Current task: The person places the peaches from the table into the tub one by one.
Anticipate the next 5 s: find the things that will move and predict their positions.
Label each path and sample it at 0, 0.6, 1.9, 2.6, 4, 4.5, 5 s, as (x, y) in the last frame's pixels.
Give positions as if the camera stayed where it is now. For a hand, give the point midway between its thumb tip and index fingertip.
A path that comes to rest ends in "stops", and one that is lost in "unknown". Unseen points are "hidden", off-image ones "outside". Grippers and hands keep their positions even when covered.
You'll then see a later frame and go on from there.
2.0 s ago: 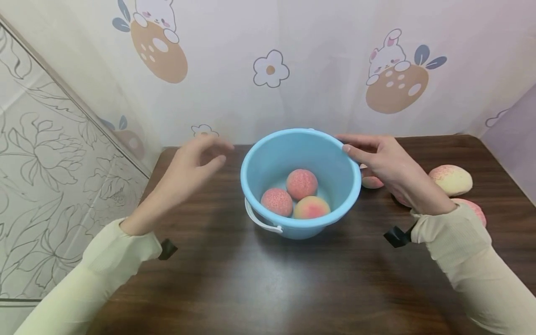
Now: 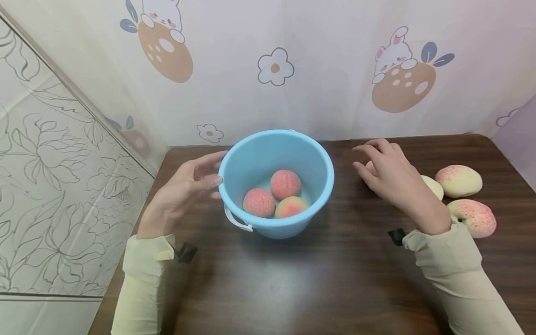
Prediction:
pink-speckled yellow peach: (378, 170) hidden hidden (360, 155) (294, 137) hidden hidden
right hand: (364, 158) (371, 164) (362, 173) (360, 157) (292, 144) (283, 164) (284, 179)

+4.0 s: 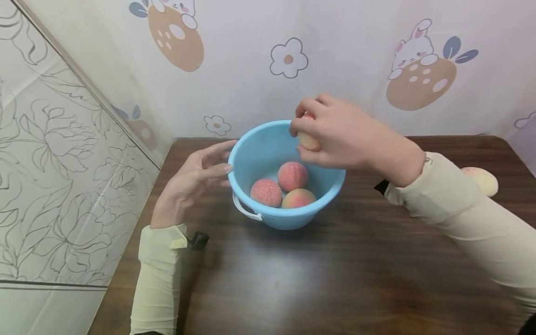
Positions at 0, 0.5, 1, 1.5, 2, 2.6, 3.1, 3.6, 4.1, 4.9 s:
pink-speckled yellow peach: (312, 133) hidden hidden hidden (306, 175) stops
right hand: (307, 141) (295, 160) (295, 176) (302, 182) (299, 175) (303, 155) (334, 136) (383, 133) (431, 147) (490, 191)

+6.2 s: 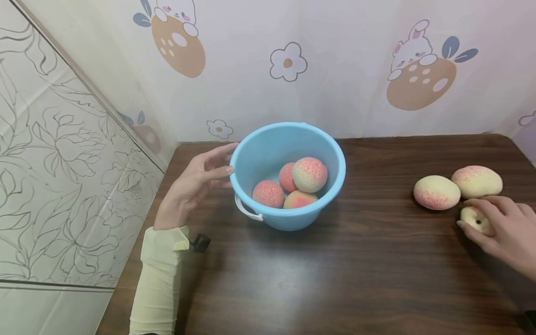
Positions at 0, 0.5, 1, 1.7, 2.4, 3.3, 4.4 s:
yellow-pink peach with dark stem spot: (482, 220) (480, 218) (459, 206) (420, 193) (392, 172) (354, 150) (289, 159)
right hand: (480, 214) (476, 212) (454, 203) (416, 192) (392, 174) (353, 155) (294, 166)

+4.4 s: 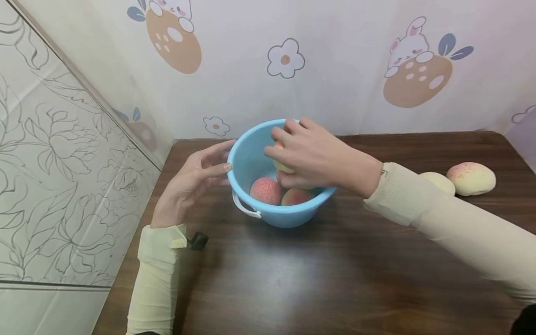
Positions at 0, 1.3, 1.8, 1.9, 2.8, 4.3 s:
yellow-pink peach with dark stem spot: (287, 156) (269, 170) (268, 166) stops
right hand: (292, 163) (270, 180) (271, 175) (272, 174) (293, 154) (389, 143)

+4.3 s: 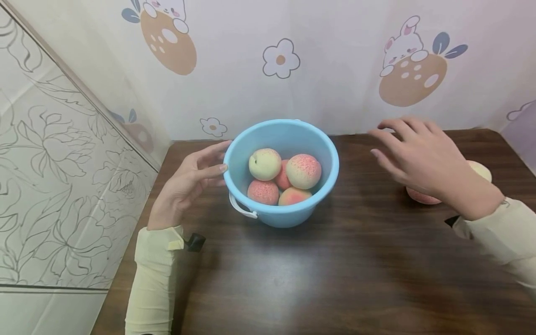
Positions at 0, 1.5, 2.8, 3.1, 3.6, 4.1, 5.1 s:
pale yellow peach with pink blush: (426, 191) (427, 186) (404, 187) (396, 190) (383, 190) (354, 179) (303, 158)
right hand: (384, 142) (423, 180) (401, 187) (394, 193) (378, 194) (345, 183) (297, 163)

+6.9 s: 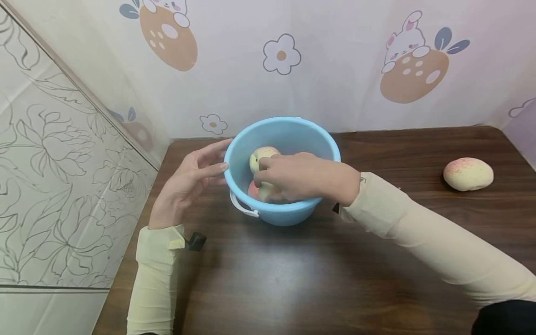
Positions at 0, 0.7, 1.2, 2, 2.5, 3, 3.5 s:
right hand: (271, 195) (284, 169) (297, 149) (344, 123) (379, 129) (406, 142) (429, 152)

